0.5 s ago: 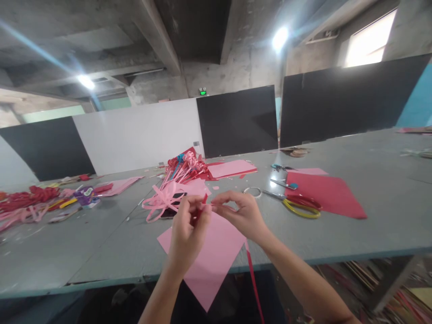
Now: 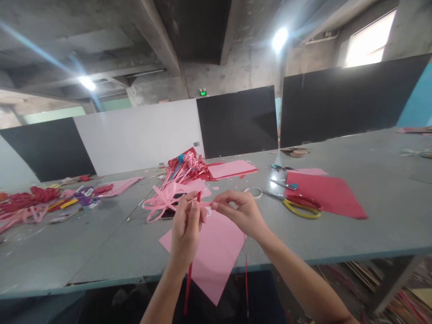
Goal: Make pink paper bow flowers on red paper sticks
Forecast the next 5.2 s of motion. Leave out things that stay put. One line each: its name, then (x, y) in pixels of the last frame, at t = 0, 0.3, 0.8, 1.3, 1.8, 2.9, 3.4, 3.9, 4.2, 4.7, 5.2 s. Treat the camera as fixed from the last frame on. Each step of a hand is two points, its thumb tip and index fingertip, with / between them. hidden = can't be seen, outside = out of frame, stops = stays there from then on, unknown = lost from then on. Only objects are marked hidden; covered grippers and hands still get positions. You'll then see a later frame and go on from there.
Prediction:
red paper stick: (190, 266) (193, 259) (193, 260) (194, 261) (191, 253) (198, 261) (197, 264) (204, 260) (201, 257) (204, 262) (200, 263)
pink and red paper strip: (245, 248) (244, 247) (244, 245) (244, 246) (244, 246) (241, 246) (239, 243) (241, 243) (239, 242) (236, 245) (250, 244)
pink paper sheet: (206, 248) (206, 248) (206, 248) (206, 248) (206, 243) (206, 239) stops
left hand: (195, 202)/(200, 200) (191, 198)/(197, 204) (200, 198)/(197, 208) (199, 201)/(196, 207) (205, 206)/(203, 207) (206, 204)/(203, 210) (204, 205)/(203, 209) (204, 203)/(204, 211) (208, 208)/(206, 209) (201, 208)/(200, 214) (197, 210)/(196, 219)
right hand: (212, 205)/(211, 208) (211, 205)/(212, 208) (213, 207)/(212, 210) (211, 208)/(211, 211) (214, 206)/(215, 209) (209, 206)/(210, 210) (212, 206)/(211, 211) (213, 204)/(213, 209) (212, 207)/(212, 213) (211, 208)/(209, 214) (215, 207)/(214, 217)

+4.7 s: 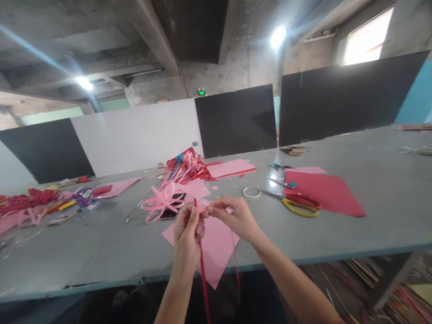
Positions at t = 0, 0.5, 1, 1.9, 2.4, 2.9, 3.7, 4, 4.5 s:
pink and red paper strip: (234, 245) (248, 243) (245, 244) (236, 248) (239, 250) (239, 250) (238, 248) stops
left hand: (199, 208)/(198, 214) (195, 210)/(194, 219) (196, 210)/(192, 217) (197, 214)/(195, 218) (186, 213)/(198, 220) (190, 214)/(196, 221) (203, 218)/(198, 223) (198, 217)/(198, 226) (200, 219)/(196, 218)
right hand: (209, 208)/(208, 214) (213, 207)/(213, 216) (211, 209)/(209, 218) (203, 213)/(202, 224) (204, 217)/(203, 225) (205, 219)/(205, 226) (206, 220)/(206, 222) (208, 219)/(212, 223) (211, 216)/(214, 220)

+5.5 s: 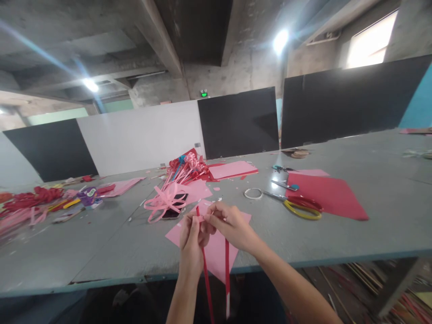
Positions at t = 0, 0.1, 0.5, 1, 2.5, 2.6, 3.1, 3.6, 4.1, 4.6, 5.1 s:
red paper stick: (205, 265) (205, 266) (206, 263) (193, 250) (209, 274) (213, 275) (214, 273) (201, 269) (194, 225) (203, 222) (193, 280)
pink and red paper strip: (227, 249) (227, 249) (225, 253) (191, 296) (227, 309) (226, 309) (216, 310) (217, 309) (222, 281) (229, 241) (233, 234)
left hand: (197, 216)/(199, 223) (199, 218)/(198, 222) (187, 233)/(197, 238) (192, 256)/(200, 253) (206, 286)/(214, 275) (208, 286)/(216, 275) (215, 285)/(218, 271) (201, 277)/(206, 269) (191, 230)/(193, 233) (201, 227)/(203, 234) (194, 228)/(198, 236)
right hand: (204, 216)/(208, 223) (204, 217)/(207, 223) (205, 260)/(201, 257) (203, 266)/(206, 263) (229, 284)/(242, 273) (229, 285)/(242, 276) (232, 281)/(242, 281) (246, 300)/(271, 311) (325, 283)/(323, 285) (221, 245)/(221, 236) (216, 235)/(221, 220)

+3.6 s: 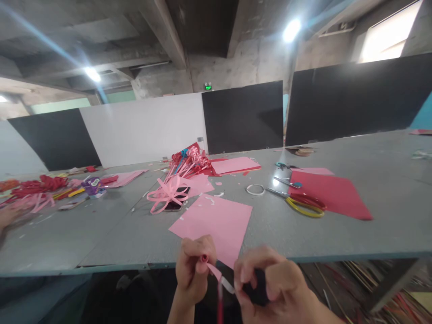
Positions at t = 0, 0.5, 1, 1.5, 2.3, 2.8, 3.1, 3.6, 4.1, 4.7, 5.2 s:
red paper stick: (204, 259) (197, 217) (206, 214) (195, 269) (206, 270) (203, 270) (205, 270) (204, 267) (206, 268) (203, 271) (214, 223)
pink and red paper strip: (220, 297) (224, 271) (232, 234) (236, 227) (233, 222) (230, 223) (228, 223) (228, 222) (225, 224) (231, 231) (231, 226)
left hand: (204, 266)/(209, 259) (195, 222)/(196, 225) (204, 219)/(205, 226) (197, 219)/(201, 228) (203, 223)/(203, 226) (205, 221)/(200, 229) (204, 222)/(201, 232) (202, 222)/(204, 224) (201, 224)/(202, 232) (208, 227)/(208, 234) (208, 231)/(209, 228)
right hand: (248, 290)/(274, 301) (324, 278)/(322, 280) (224, 237)/(224, 229) (219, 227)/(224, 213) (218, 223)/(224, 213) (215, 222)/(223, 213) (214, 224)/(220, 214) (213, 224)/(219, 215) (210, 225)/(218, 217) (213, 233)/(221, 221) (213, 228)/(213, 227)

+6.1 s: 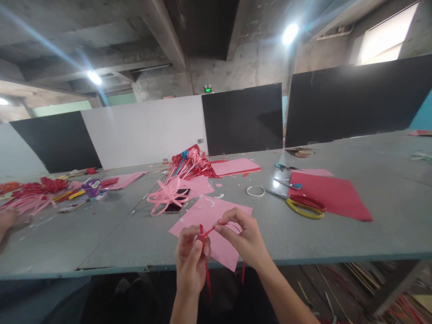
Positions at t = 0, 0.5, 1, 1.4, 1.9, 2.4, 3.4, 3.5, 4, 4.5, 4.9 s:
red paper stick: (207, 273) (208, 268) (209, 277) (209, 274) (212, 275) (214, 273) (213, 273) (213, 273) (214, 275) stops
left hand: (202, 240)/(199, 236) (202, 237)/(201, 232) (204, 234)/(200, 231) (199, 234)/(203, 233) (199, 231)/(204, 235) (208, 227)/(206, 234) (202, 223)/(205, 231) (199, 222)/(205, 230) (207, 225)/(205, 233) (210, 230)/(209, 240) (210, 231)/(209, 242)
right hand: (216, 226)/(221, 227) (215, 231)/(220, 230) (212, 231)/(220, 226) (212, 231)/(220, 226) (211, 230)/(220, 223) (212, 227)/(222, 219) (218, 224)/(224, 216) (218, 225)/(225, 218) (219, 227)/(227, 221) stops

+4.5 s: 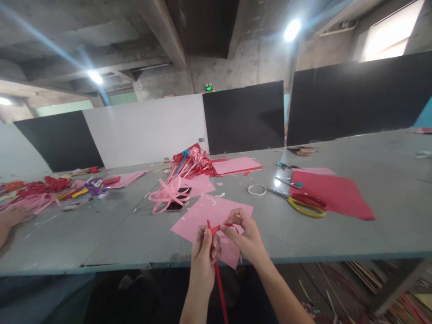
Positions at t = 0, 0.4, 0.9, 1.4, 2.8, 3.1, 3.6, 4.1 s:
red paper stick: (218, 274) (218, 274) (217, 274) (218, 276) (221, 268) (221, 259) (222, 222) (214, 271)
pink and red paper strip: (234, 228) (233, 229) (231, 228) (232, 231) (228, 221) (235, 210) (234, 215) (240, 217)
left hand: (211, 228)/(210, 238) (211, 229)/(210, 240) (210, 229)/(210, 237) (209, 232)/(212, 241) (213, 219)/(215, 232) (221, 203)/(223, 214) (223, 210)/(225, 221) (221, 212)/(224, 220)
right hand: (222, 225)/(229, 221) (221, 226)/(228, 221) (219, 226)/(225, 221) (219, 233)/(225, 224) (226, 220)/(233, 213) (233, 209)/(242, 206) (237, 213)/(244, 210) (231, 215)/(238, 214)

